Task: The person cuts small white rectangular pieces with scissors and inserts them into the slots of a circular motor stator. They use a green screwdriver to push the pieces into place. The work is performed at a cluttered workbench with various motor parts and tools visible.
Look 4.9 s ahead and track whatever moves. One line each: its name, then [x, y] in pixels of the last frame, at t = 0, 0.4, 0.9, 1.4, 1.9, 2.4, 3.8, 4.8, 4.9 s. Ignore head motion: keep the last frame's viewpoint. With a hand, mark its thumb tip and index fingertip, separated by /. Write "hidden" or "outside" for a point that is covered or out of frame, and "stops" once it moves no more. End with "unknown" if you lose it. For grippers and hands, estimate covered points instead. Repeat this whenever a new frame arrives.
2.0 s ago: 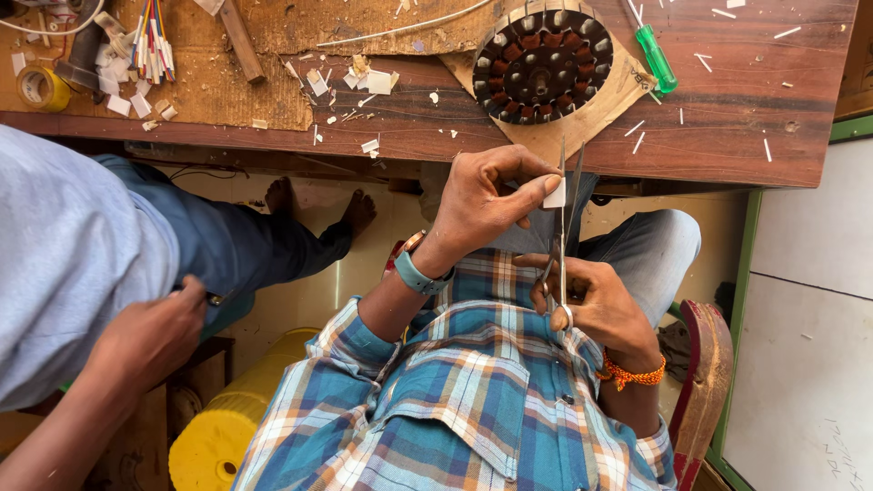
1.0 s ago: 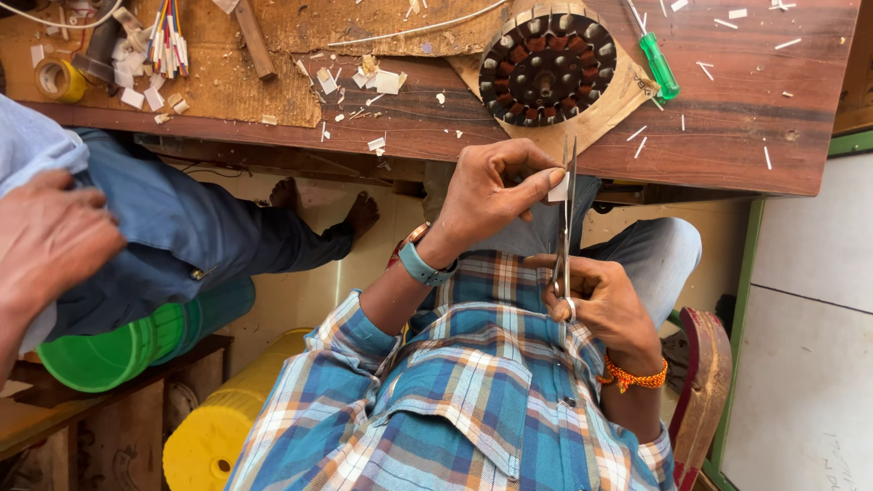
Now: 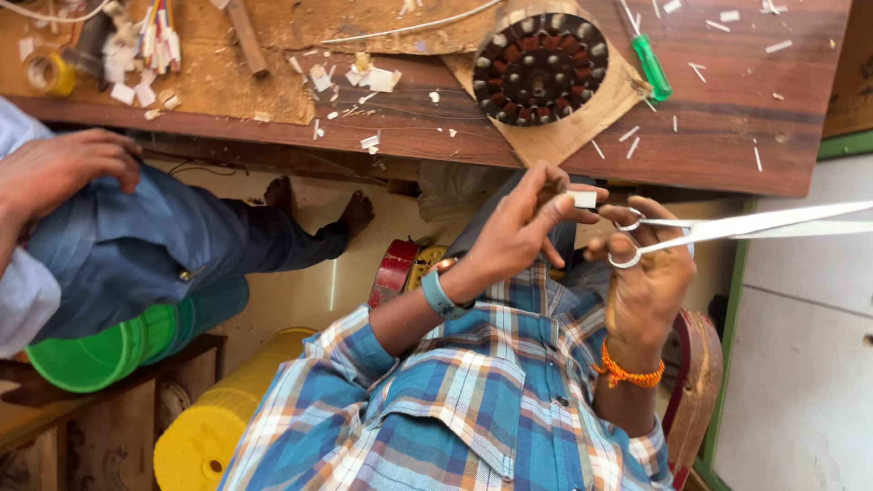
steel scissors: [723, 228] [740, 213] [569, 234] [574, 237] [775, 113] [719, 91] stops
small white insulation piece: [582, 199] [613, 228] [566, 188] [560, 187] [426, 84] [469, 118] [534, 159] [560, 161] [553, 159]
left hand: [566, 195]/[565, 193] [599, 228]/[606, 209] [560, 184]/[561, 182] [554, 181]/[553, 185] [418, 80]/[426, 69] [441, 144]/[449, 118] [525, 173]/[521, 166] [553, 176]/[555, 165] [538, 175]/[547, 159]
right hand: [613, 235]/[632, 204] [620, 234]/[642, 215] [548, 316]/[539, 262] [556, 312]/[548, 272] [733, 162]/[763, 103] [572, 159]/[572, 107] [545, 156]/[544, 141] [568, 157]/[573, 137] [562, 154]/[569, 137]

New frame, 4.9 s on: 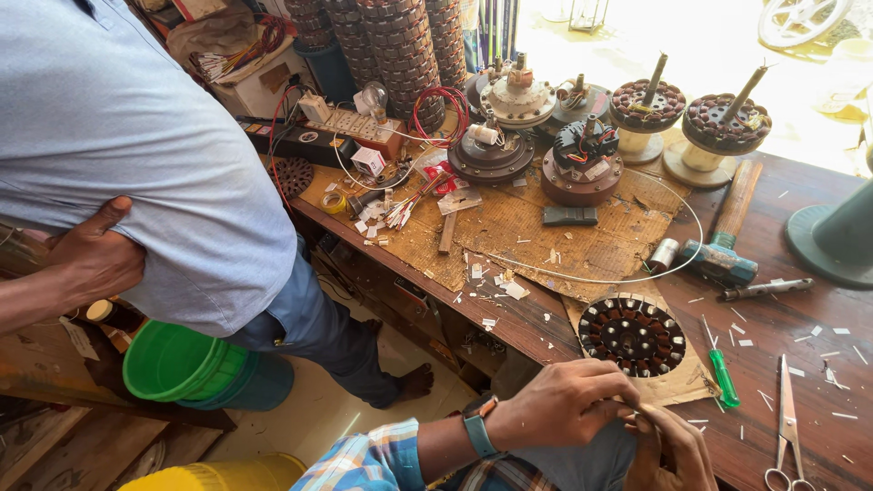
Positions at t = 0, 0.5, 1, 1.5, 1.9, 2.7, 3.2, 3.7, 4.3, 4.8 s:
small white insulation piece: [637, 412] hidden hidden hidden hidden hidden [656, 462] [643, 385] [639, 381] [696, 391]
round slotted motor stator with shaft: [632, 337] [632, 337] [632, 337] [632, 337] [632, 337] [632, 337] [632, 337] [642, 347] [651, 346] [651, 349]
left hand: [620, 412]/[631, 403] [617, 411]/[615, 404] [607, 413]/[606, 413] [615, 427]/[604, 417] [616, 421]/[615, 407] [600, 465]/[599, 447] [643, 345]/[645, 296] [634, 371]/[642, 334] [632, 371]/[653, 339] [646, 377]/[660, 343]
right hand: [647, 417]/[657, 407] [628, 402]/[632, 392] [610, 397]/[607, 382] [633, 418]/[629, 410] [627, 416]/[629, 411] [617, 478]/[613, 481] [661, 452]/[678, 447] [646, 385]/[656, 387] [642, 378]/[652, 382] [697, 390]/[715, 398]

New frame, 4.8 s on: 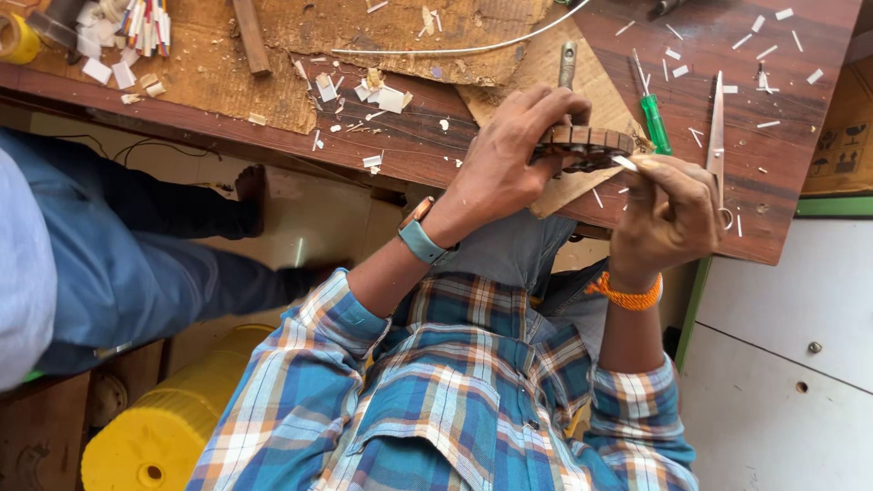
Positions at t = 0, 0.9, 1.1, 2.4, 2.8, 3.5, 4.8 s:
small white insulation piece: [625, 162] [593, 153] [592, 151] hidden hidden hidden hidden
round slotted motor stator with shaft: [582, 143] [578, 139] [578, 138] [591, 136] [586, 137] [565, 170] [577, 182]
left hand: [566, 160]/[581, 115] [581, 163]/[580, 109] [575, 157]/[578, 112] [606, 151]/[638, 105] [596, 150]/[633, 107] [550, 200]/[572, 122] [562, 195]/[558, 158]
right hand: [625, 161]/[645, 164] [604, 158]/[613, 151] [600, 152]/[610, 150] [624, 158]/[616, 148] [612, 167]/[601, 146] [561, 190]/[592, 134] [572, 191]/[588, 158]

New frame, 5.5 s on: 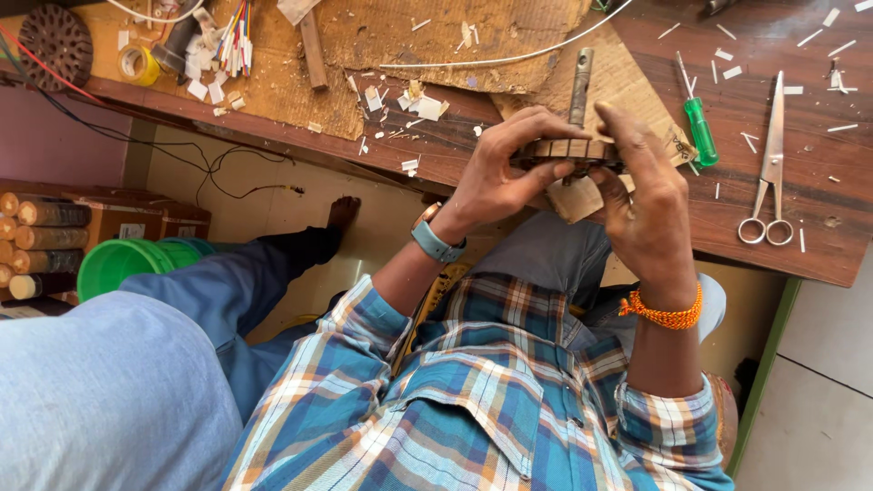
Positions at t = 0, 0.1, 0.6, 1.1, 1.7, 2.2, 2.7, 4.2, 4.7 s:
round slotted motor stator with shaft: [570, 154] [570, 155] [581, 150] [590, 143] [584, 152] [591, 152] [591, 155] [588, 143] [601, 174]
green-handled screwdriver: [697, 123] [697, 123] [697, 123] [697, 123] [721, 107] [739, 207] [712, 171] [775, 172] [801, 191]
left hand: [569, 171]/[580, 135] [567, 170]/[575, 139] [581, 158]/[583, 112] [581, 160]/[592, 115] [580, 172]/[582, 125] [588, 176]/[593, 131] [585, 178]/[595, 132] [578, 164]/[573, 97] [581, 184]/[627, 159]
right hand: [589, 167]/[602, 103] [591, 171]/[602, 106] [612, 167]/[608, 151] [626, 185]/[614, 151] [728, 124]/[755, 94] [719, 200]/outside [673, 170]/[832, 119] [743, 168]/outside [779, 200]/outside

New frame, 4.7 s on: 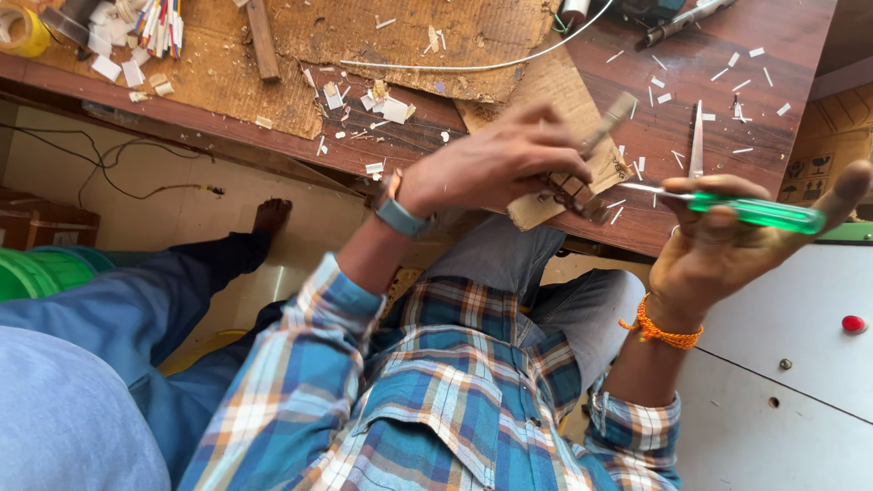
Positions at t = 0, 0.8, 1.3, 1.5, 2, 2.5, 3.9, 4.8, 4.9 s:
round slotted motor stator with shaft: [570, 188] [591, 132] [587, 138] [573, 132] [572, 125] [582, 159] [575, 158] stops
green-handled screwdriver: [737, 209] [759, 260] [694, 223] [673, 222] [667, 226] [721, 247] [697, 170] [661, 185] [663, 183]
left hand: [549, 196]/[596, 176] [555, 160]/[631, 95] [584, 153]/[630, 55] [571, 140]/[596, 43] [557, 144]/[595, 60] [579, 182]/[637, 82] [576, 181]/[610, 126] [579, 174]/[605, 134] [578, 175]/[602, 135]
right hand: [722, 217]/[835, 192] [779, 277]/[780, 242] [684, 215]/[758, 191] [677, 209]/[744, 180] [660, 229]/[711, 198] [711, 253]/[755, 231] [679, 162]/[702, 146] [635, 173]/[664, 156] [641, 174]/[669, 158]

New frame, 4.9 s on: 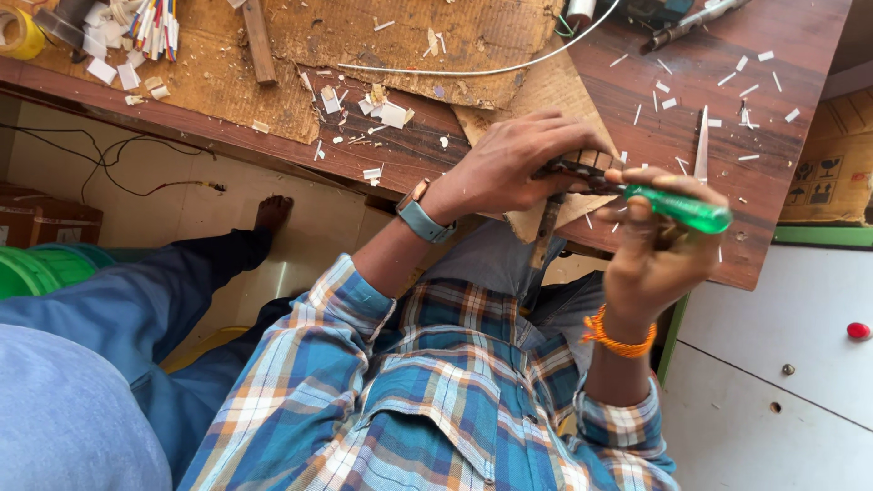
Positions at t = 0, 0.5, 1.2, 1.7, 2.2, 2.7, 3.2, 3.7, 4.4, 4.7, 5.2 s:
round slotted motor stator with shaft: [573, 169] [554, 162] [548, 148] [545, 156] [550, 153] [551, 158] [547, 160] [536, 158] [557, 141] [555, 139] [559, 147]
green-handled screwdriver: [663, 203] [677, 187] [626, 206] [666, 188] [630, 205] [668, 178] [645, 193] [726, 125] [618, 108] stops
left hand: [578, 187]/[603, 149] [548, 183]/[567, 136] [547, 156]/[553, 116] [542, 171]/[544, 131] [548, 163]/[554, 127] [554, 173]/[560, 133] [553, 178]/[567, 142] [531, 168]/[540, 131] [547, 164]/[574, 115] [539, 161]/[564, 122] [534, 165]/[546, 138]
right hand: [641, 193]/[669, 177] [654, 186]/[678, 158] [595, 196]/[614, 180] [649, 183]/[665, 162] [601, 186]/[620, 172] [647, 167]/[667, 144] [616, 185]/[634, 163] [693, 123]/[696, 110] [656, 86]/[651, 83] [625, 156]/[624, 149] [584, 183]/[605, 139]

